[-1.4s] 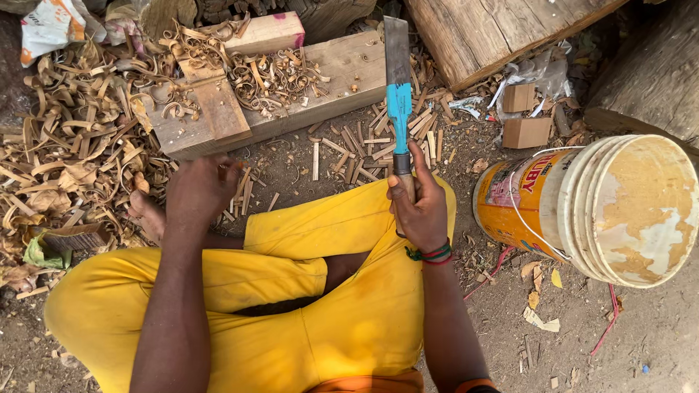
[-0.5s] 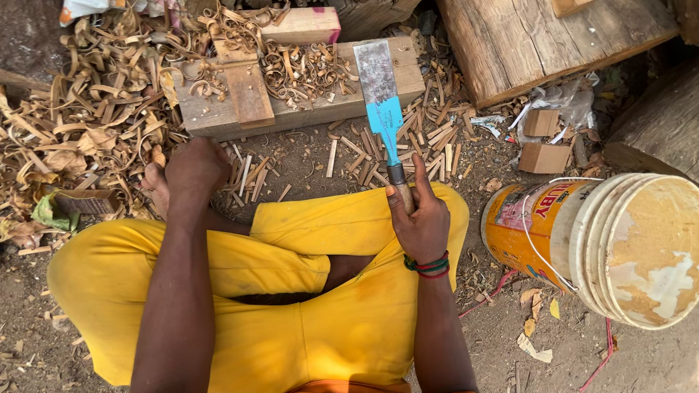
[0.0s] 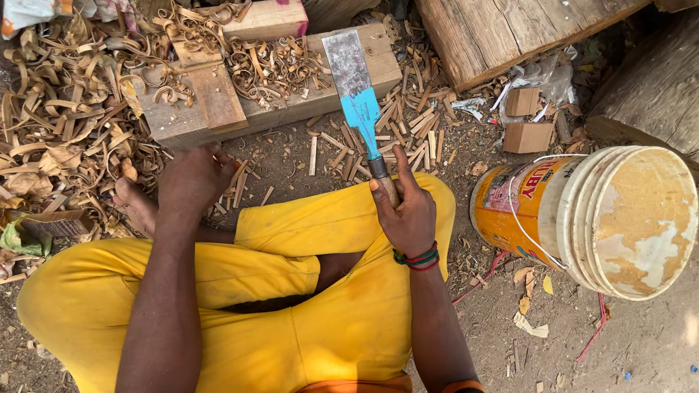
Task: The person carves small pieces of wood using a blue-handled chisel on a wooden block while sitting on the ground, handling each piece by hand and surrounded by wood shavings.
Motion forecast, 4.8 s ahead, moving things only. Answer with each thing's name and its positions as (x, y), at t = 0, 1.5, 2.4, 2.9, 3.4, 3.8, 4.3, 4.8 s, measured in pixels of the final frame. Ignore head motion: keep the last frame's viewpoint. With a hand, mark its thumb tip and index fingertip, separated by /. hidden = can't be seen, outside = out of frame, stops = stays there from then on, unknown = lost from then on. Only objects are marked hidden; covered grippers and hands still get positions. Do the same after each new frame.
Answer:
wide chisel with blue neck and wooden handle: (365, 122) (439, 115) (424, 113) (423, 111) (422, 114) (404, 117) (328, 157) (328, 153)
small thin brown wood strip: hidden hidden hidden hidden (335, 124) (237, 92) (213, 80) (212, 79)
left hand: (231, 167)/(225, 164) (340, 159)/(344, 149) (357, 155)/(360, 140) (365, 160)/(364, 153) (343, 137)/(348, 107) (242, 119)/(228, 61) (225, 99)/(204, 61) (221, 97)/(201, 64)
right hand: (373, 183)/(400, 144) (443, 185)/(433, 147) (429, 186)/(423, 147) (426, 184)/(422, 145) (427, 187)/(423, 146) (406, 187)/(408, 148) (342, 215)/(347, 181) (341, 210)/(348, 178)

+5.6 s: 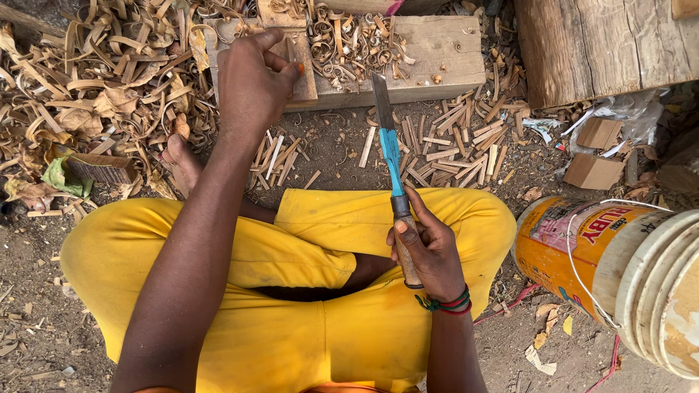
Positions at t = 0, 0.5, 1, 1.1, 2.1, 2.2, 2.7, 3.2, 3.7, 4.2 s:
wide chisel with blue neck and wooden handle: (391, 158) (390, 157) (387, 155) (384, 155) (368, 160) (368, 161) (372, 160) stops
small thin brown wood strip: (291, 51) hidden hidden hidden hidden hidden (271, 67) (276, 79) (284, 70) (284, 67)
left hand: (288, 71)/(275, 34) (288, 58)/(286, 43) (285, 56)/(284, 45) (286, 50)/(284, 44) (289, 85)/(296, 61) (285, 88)/(297, 68) (261, 20)/(275, 29) (273, 37)/(275, 49) (277, 48)/(273, 39) (261, 61)/(262, 48)
right hand: (398, 224)/(406, 188) (399, 223)/(406, 188) (397, 222)/(404, 187) (396, 222)/(403, 186) (378, 228)/(389, 192) (378, 229)/(388, 191) (383, 227)/(393, 192) stops

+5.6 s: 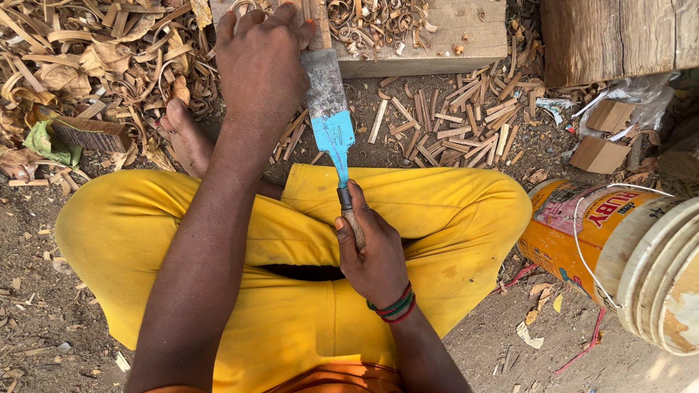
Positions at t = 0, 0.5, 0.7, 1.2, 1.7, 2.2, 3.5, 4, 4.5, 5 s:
wide chisel with blue neck and wooden handle: (335, 142) (335, 139) (335, 134) (322, 101) (335, 88) (363, 127) (343, 137) (331, 105) (321, 76) (368, 131)
left hand: (285, 63)/(310, 34) (285, 53)/(309, 31) (308, 75)/(323, 61) (324, 65)/(323, 50) (278, 45)/(287, 33) (296, 53)/(313, 35) (287, 56)/(308, 35) (300, 77)/(308, 66) (295, 53)/(311, 34) (301, 57)/(313, 44)
right hand: (340, 220)/(351, 181) (337, 220)/(349, 175) (331, 213)/(344, 167) (311, 172)/(326, 130) (326, 164)/(345, 121) (351, 209)/(369, 169) (345, 216)/(354, 177) (326, 187)/(337, 141) (312, 155)/(324, 105) (359, 207)/(375, 170)

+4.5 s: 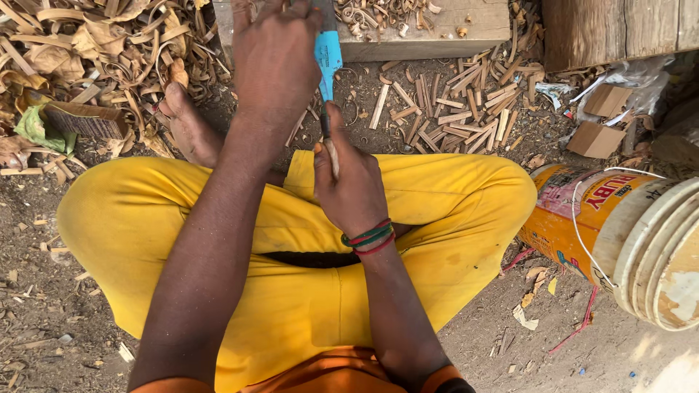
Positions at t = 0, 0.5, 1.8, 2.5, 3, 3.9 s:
wide chisel with blue neck and wooden handle: (328, 63) (375, 123) (334, 98) (370, 78) (369, 119) (353, 127)
left hand: (299, 38)/(317, 17) (305, 42)/(317, 27) (294, 58)/(323, 37) (302, 31)/(306, 22) (303, 38)/(311, 30) (290, 39)/(300, 29)
right hand: (317, 147)/(331, 94) (365, 200)/(382, 163) (330, 184)/(342, 136) (355, 162)/(373, 120) (366, 197)/(379, 162) (354, 207)/(365, 171)

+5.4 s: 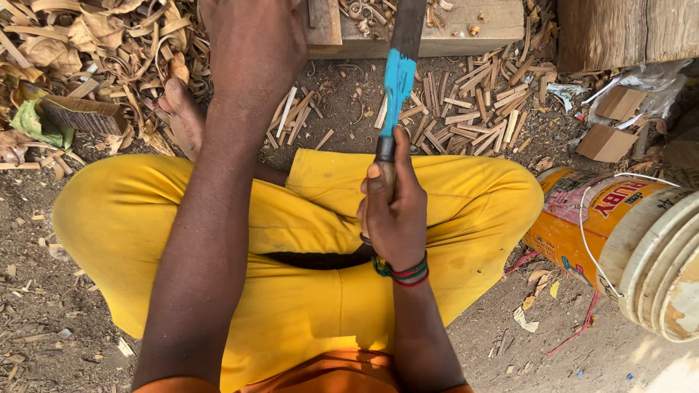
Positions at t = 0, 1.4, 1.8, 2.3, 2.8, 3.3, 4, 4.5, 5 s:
wide chisel with blue neck and wooden handle: (398, 85) (329, 59) (378, 80) (358, 114) (359, 112) (359, 114) (347, 126) (342, 116) (333, 71)
left hand: (283, 13)/outside (302, 27)/(315, 7) (307, 29)/(323, 4) (295, 30)/(307, 20) (298, 29)/(317, 10) (292, 33)/(318, 14) (292, 43)/(295, 8) (279, 32)/(301, 9) (293, 42)/(305, 30)
right hand: (375, 172)/(395, 133) (313, 149)/(329, 97) (362, 163)/(380, 122) (354, 191)/(367, 154) (361, 204)/(371, 153) (358, 199)/(369, 154) (349, 212)/(361, 169) (342, 204)/(356, 156) (325, 165)/(339, 114)

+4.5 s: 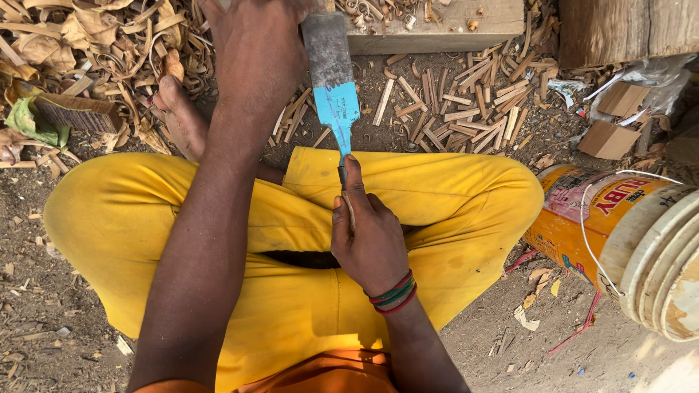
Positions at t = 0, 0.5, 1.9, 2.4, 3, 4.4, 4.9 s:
wide chisel with blue neck and wooden handle: (339, 115) (330, 69) (382, 88) (378, 95) (373, 86) (392, 75) (372, 113)
left hand: (275, 29)/(297, 5) (289, 40)/(302, 27) outside (310, 14)/(308, 11) (309, 5)/(296, 11) (292, 0)/(287, 5) (319, 33)/(307, 9)
right hand: (339, 204)/(353, 156) (322, 165)/(335, 114) (369, 169)/(388, 131) (365, 170)/(381, 134) (361, 169)/(378, 134) (390, 164)/(403, 123) (371, 199)/(385, 159)

